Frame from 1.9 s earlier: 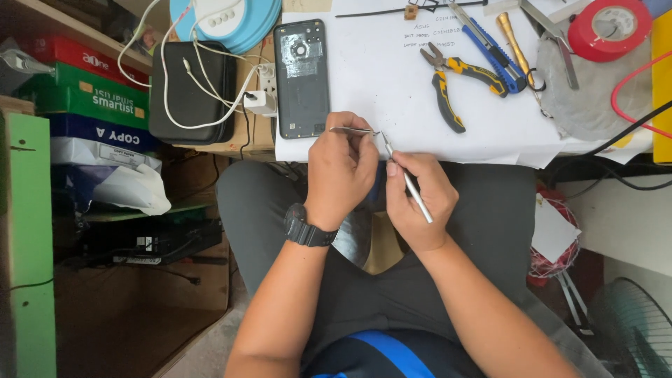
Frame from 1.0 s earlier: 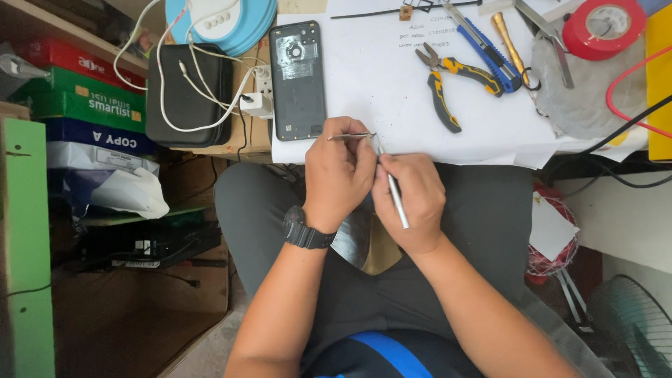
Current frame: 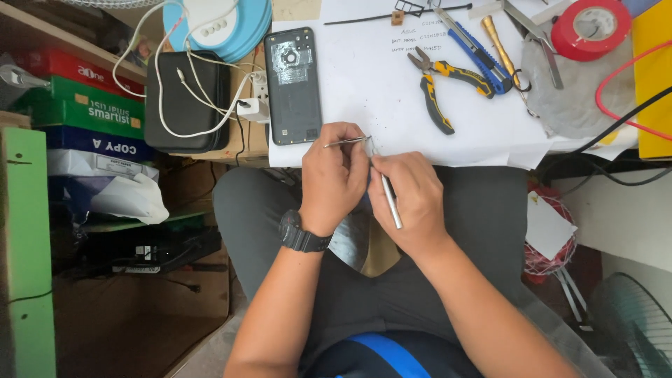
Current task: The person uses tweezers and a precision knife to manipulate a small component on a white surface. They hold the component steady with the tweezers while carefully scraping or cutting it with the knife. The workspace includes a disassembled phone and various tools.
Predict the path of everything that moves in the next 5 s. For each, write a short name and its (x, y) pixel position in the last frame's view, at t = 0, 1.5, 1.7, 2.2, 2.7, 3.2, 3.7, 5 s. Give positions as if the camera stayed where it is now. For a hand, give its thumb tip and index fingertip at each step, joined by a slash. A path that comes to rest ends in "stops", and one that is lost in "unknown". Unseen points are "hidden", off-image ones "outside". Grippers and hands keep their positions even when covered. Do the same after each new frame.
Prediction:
metal tweezers: (345, 142) (336, 128) (337, 128) (337, 129) (342, 135) (344, 138) (345, 138) (338, 127)
silver precision knife: (386, 188) (401, 179) (400, 180) (397, 178) (391, 181) (389, 182) (388, 183) (406, 177)
left hand: (355, 146)/(354, 139) (351, 139)/(346, 127) (351, 139)/(348, 128) (352, 140)/(349, 129) (354, 144)/(354, 135) (354, 144)/(354, 136) (355, 143)/(355, 136) (354, 140)/(350, 129)
right hand: (377, 167)/(370, 164) (385, 159)/(383, 154) (384, 159)/(382, 155) (383, 158)/(380, 155) (374, 162)/(374, 159) (372, 162)/(372, 159) (370, 162)/(371, 158) (392, 161)/(394, 155)

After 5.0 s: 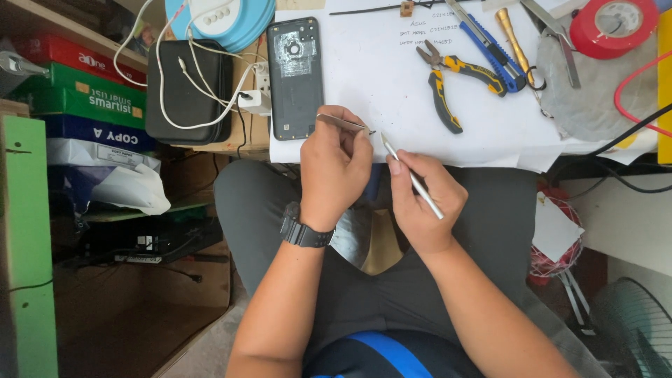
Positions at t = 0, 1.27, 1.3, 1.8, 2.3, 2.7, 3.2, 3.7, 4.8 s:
metal tweezers: (342, 123) (346, 125) (347, 125) (349, 127) (354, 132) (352, 133) (353, 132) (355, 136) (338, 134)
silver precision knife: (412, 177) (407, 176) (407, 176) (407, 176) (410, 172) (412, 175) (406, 176) (394, 184) (396, 184)
right hand: (397, 160)/(399, 154) (393, 158)/(394, 156) (393, 159)/(393, 156) (392, 160)/(393, 153) (395, 159)/(394, 150) (398, 160)/(397, 152) (394, 160)/(393, 152) (382, 165)/(379, 158) (382, 168)/(379, 162)

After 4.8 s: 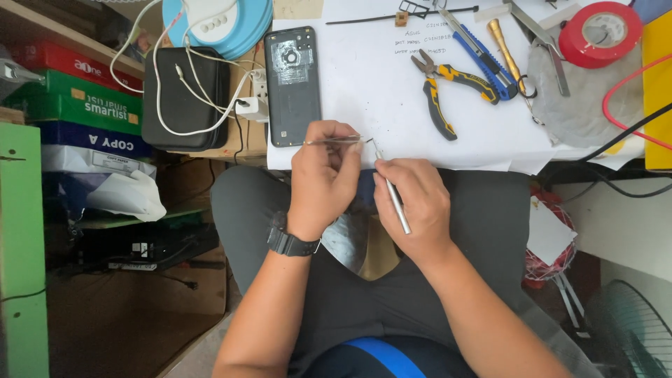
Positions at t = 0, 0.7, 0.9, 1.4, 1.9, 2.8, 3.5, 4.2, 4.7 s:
metal tweezers: (334, 141) (365, 91) (361, 95) stops
tiny black component: (369, 141) (369, 141) (369, 141) (369, 140) (371, 139) (371, 138) (358, 154) (353, 160) (354, 160)
left hand: (351, 147)/(346, 137) (357, 113)/(352, 79) (351, 133)/(353, 129) (361, 142)/(362, 141) (361, 140)/(362, 139) (361, 141)/(363, 141) (349, 162)/(349, 158) (347, 169)/(348, 166) (347, 169)/(348, 165)
right hand: (378, 174)/(375, 168) (383, 172)/(378, 166) (379, 172)/(375, 167) (379, 170)/(376, 165) (381, 171)/(376, 165) (383, 164)/(381, 155) (379, 173)/(379, 163) (369, 176)/(368, 171) (369, 177)/(367, 174)

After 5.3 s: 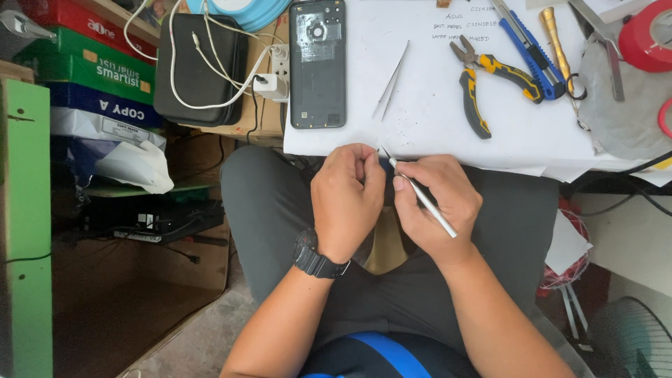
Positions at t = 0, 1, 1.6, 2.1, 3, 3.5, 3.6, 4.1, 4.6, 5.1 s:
silver precision knife: (419, 193) (412, 198) (427, 191) (421, 194) (423, 191) (445, 183) (438, 189) (449, 226) (455, 235) (465, 253)
tiny black component: (377, 150) (378, 151) (378, 150) (378, 151) (378, 151) (386, 171) (388, 176) (400, 209) (399, 209) (393, 216)
left hand: (368, 160)/(371, 158) (369, 160)/(370, 158) (369, 160)/(370, 156) (369, 159)/(371, 155) (369, 159)/(371, 155) (376, 172)/(383, 174) (383, 179)/(390, 180) (393, 216)/(402, 211) (381, 213)/(400, 209) (379, 214)/(386, 212)
right hand: (399, 171)/(397, 167) (397, 175)/(390, 173) (408, 168)/(402, 165) (403, 174)/(397, 170) (406, 170)/(398, 163) (416, 169)/(411, 156) (407, 179)/(403, 167) (415, 212)/(407, 209) (421, 213)/(414, 207) (422, 224)/(414, 218)

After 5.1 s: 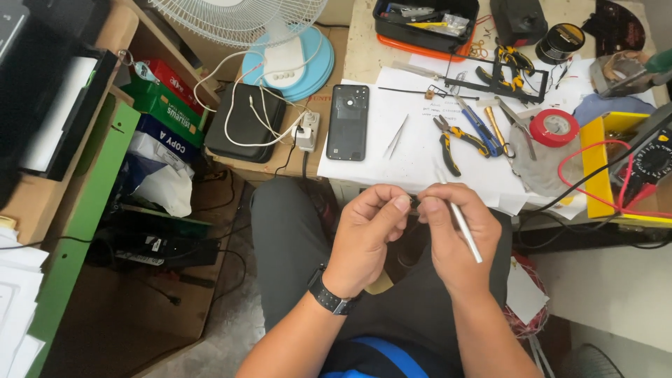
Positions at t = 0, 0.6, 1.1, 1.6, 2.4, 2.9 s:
silver precision knife: (458, 213) (452, 219) (478, 208) (500, 204) (485, 206) (484, 209)
tiny black component: (414, 197) (419, 204) (421, 188) (429, 191) (429, 181) (428, 182)
left hand: (405, 198)/(408, 200) (415, 210)/(416, 207) (413, 188)/(418, 191) (425, 192)/(429, 196) (425, 182)/(431, 185) (424, 185)/(430, 185)
right hand: (432, 197)/(427, 195) (429, 205)/(422, 204) (468, 192)/(459, 172) (477, 195)/(474, 184) (453, 191)/(459, 190) (450, 191)/(457, 190)

